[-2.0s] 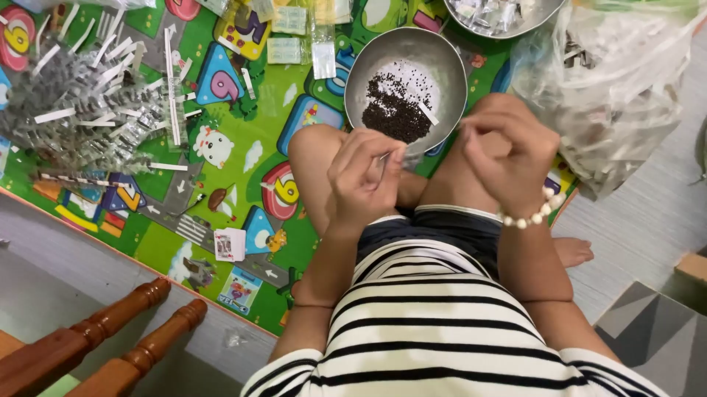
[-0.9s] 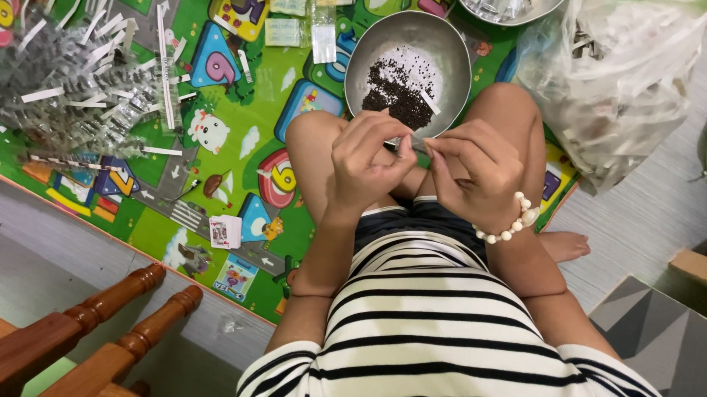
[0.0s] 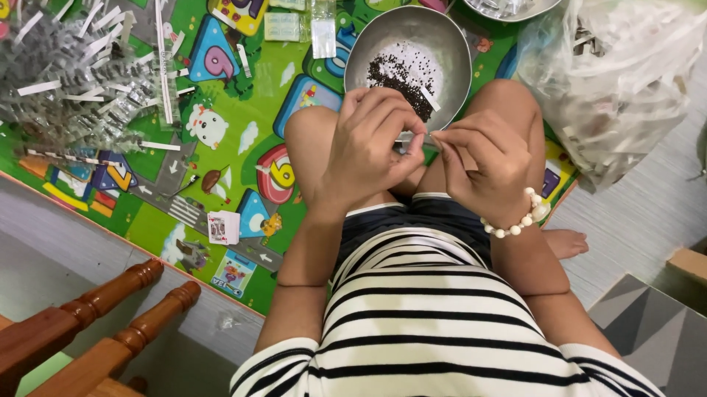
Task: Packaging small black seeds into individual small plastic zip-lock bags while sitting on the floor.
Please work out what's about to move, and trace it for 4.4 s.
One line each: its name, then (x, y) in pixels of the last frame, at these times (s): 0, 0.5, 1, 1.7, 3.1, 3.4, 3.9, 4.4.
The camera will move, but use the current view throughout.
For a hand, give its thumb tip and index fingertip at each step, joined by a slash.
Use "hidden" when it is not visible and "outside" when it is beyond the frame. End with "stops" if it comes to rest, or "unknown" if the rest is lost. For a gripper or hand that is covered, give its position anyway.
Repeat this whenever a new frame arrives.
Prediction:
small clear zip-lock bag: (420, 139) (426, 135) (417, 133) (417, 128) (431, 140) (394, 140) (427, 135) (427, 132)
left hand: (424, 129)/(418, 133) (437, 133)/(437, 107) (422, 123)/(406, 126) (405, 113)/(385, 122) (432, 128)/(428, 133) (393, 125)/(390, 132) (420, 129)/(409, 108) (420, 132)/(423, 127)
right hand: (443, 131)/(435, 134) (452, 127)/(444, 127) (444, 124)/(436, 129) (434, 121)/(432, 125) (435, 130)/(436, 132) (489, 110)/(489, 110) (445, 137)/(446, 139) (434, 126)/(441, 111)

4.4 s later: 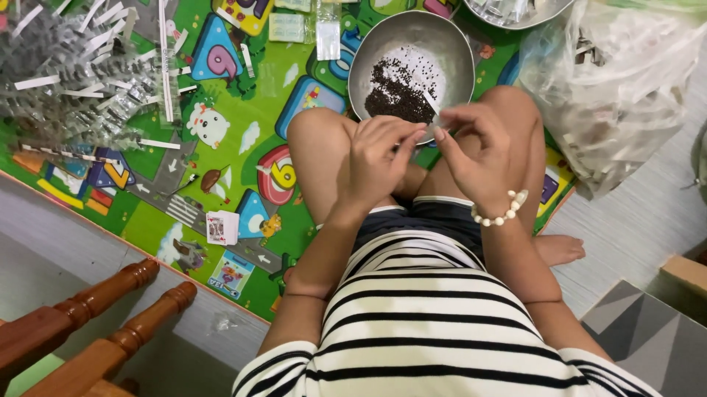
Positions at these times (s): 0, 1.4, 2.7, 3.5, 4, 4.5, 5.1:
small clear zip-lock bag: (429, 132) (402, 127) (559, 69) hidden hidden hidden hidden
small clear zip-lock bag: (266, 79) (266, 79) (280, 93) (361, 115) (393, 121) (395, 142) (430, 112)
left hand: (422, 132)/(425, 128) (392, 120)/(392, 118) (287, 99)/(261, 107) (355, 112)/(363, 103) (382, 116)/(380, 113) (398, 139)/(392, 133) (399, 128)/(391, 108)
right hand: (436, 127)/(442, 112) (463, 131)/(466, 125) (551, 93)/(553, 80) (439, 131)/(447, 99) (405, 133)/(408, 133) (400, 148)/(400, 142) (436, 119)/(447, 113)

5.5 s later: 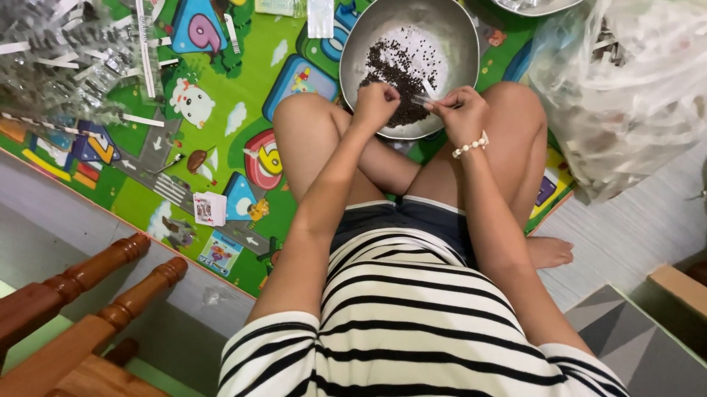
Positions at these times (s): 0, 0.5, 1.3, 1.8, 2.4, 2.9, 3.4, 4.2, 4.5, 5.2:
small clear zip-lock bag: (421, 101) (422, 99) (434, 101) (428, 107) (417, 99) (419, 99) (418, 109) (413, 124) (413, 118) (413, 131)
left hand: (398, 103)/(399, 99) (409, 97)/(413, 93) (408, 122)/(400, 115) (399, 109)/(394, 111) (410, 97)/(412, 92) (413, 100)/(415, 86) (418, 92)/(416, 92) (409, 126)/(410, 121) (404, 139)/(404, 134) (392, 123)/(392, 109)
right hand: (426, 107)/(440, 104) (426, 104)/(438, 106) (442, 101)/(448, 99) (430, 108)/(438, 106) (419, 108)/(429, 102) (424, 103)/(429, 101) (411, 123)/(411, 124) (414, 129)/(413, 132) (422, 133)/(424, 129) (430, 136)/(433, 136)

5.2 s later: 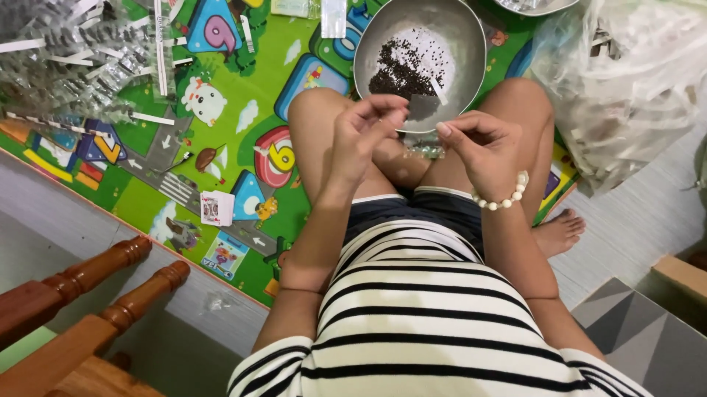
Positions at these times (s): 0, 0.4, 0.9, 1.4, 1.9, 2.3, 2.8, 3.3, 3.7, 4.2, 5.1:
small clear zip-lock bag: (423, 124) (423, 120) (421, 130) (425, 121) (426, 119) (427, 121) (421, 137) (415, 136) (428, 125) (434, 124) (438, 119)
left hand: (403, 115)/(402, 102) (417, 121)/(417, 115) (418, 121)/(418, 118) (421, 123)/(422, 116) (422, 121)/(422, 117) (424, 119)/(424, 117) (400, 102)/(411, 66) (420, 110)/(418, 107) (426, 116)/(424, 111) (416, 116)/(421, 113) (429, 112)/(430, 111)
right hand: (439, 129)/(442, 129) (420, 134)/(422, 129) (418, 137)/(419, 133) (422, 133)/(423, 130) (418, 136)/(425, 135) (417, 135)/(425, 134) (430, 134)/(435, 133) (425, 137)/(429, 134) (427, 123)/(430, 113) (482, 103)/(456, 104) (453, 120)/(453, 115)

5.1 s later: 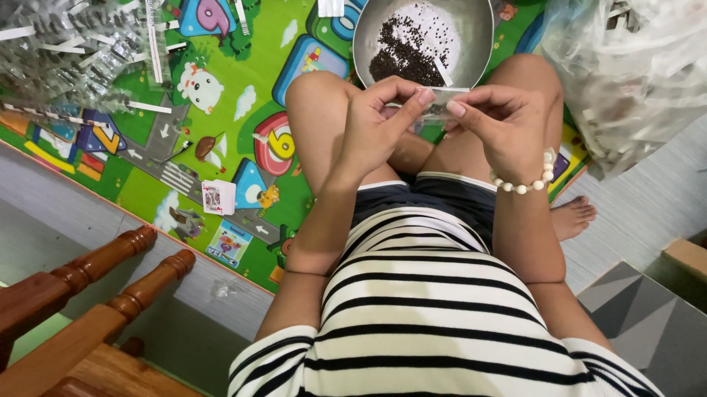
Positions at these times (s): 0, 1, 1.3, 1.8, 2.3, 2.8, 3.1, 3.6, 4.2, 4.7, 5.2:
small clear zip-lock bag: (440, 105) (444, 104) (444, 103) (444, 107) (444, 108) (443, 107) (421, 93) (427, 110) (469, 109) (443, 115) (429, 117)
left hand: (430, 98)/(431, 97) (433, 99)/(436, 93) (434, 97)/(434, 93) (437, 101)/(439, 95) (437, 100)/(439, 96) (437, 101)/(440, 95) (409, 91)/(409, 84) (436, 110)/(435, 100) (364, 81)/(366, 77) (443, 111)/(445, 109) (415, 117)/(415, 114)
right hand: (455, 107)/(455, 101) (454, 110)/(454, 108) (455, 108)/(456, 91) (452, 102)/(455, 93) (452, 103)/(455, 95) (452, 102)/(457, 94) (515, 70)/(520, 68) (449, 105)/(449, 103) (493, 102)/(496, 100) (453, 106)/(452, 104) (473, 119)/(475, 91)

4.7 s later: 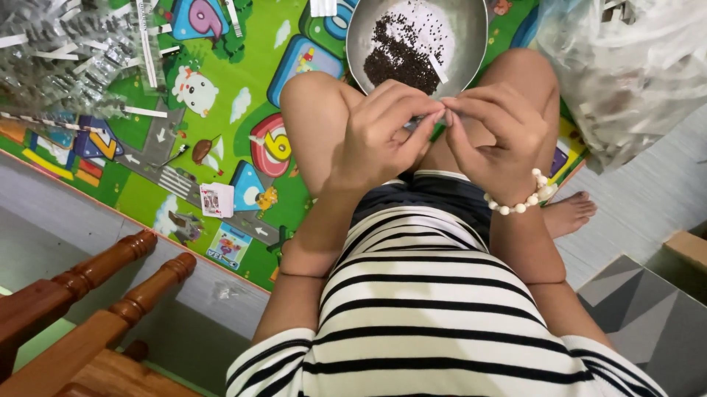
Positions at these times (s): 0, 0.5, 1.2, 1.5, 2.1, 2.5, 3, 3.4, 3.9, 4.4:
small clear zip-lock bag: (437, 112) (424, 115) (440, 120) (435, 120) outside hidden hidden hidden hidden hidden
small clear zip-lock bag: hidden hidden hidden hidden (325, 6) outside outside (387, 65) (405, 97) (410, 89)
left hand: (438, 109)/(440, 106) (410, 115)/(410, 113) (430, 118)/(433, 120) (418, 115)/(419, 110) (334, 14)/(308, 12) outside outside (373, 53)/(370, 44) (410, 88)/(402, 88) (415, 87)/(407, 86)
right hand: (448, 104)/(447, 102) (470, 116)/(471, 87) (456, 111)/(455, 109) (474, 120)/(477, 78) outside (527, 56)/(537, 45) (516, 76)/(538, 46) (419, 87)/(432, 56) (410, 73)/(409, 69) (412, 59)/(412, 60)

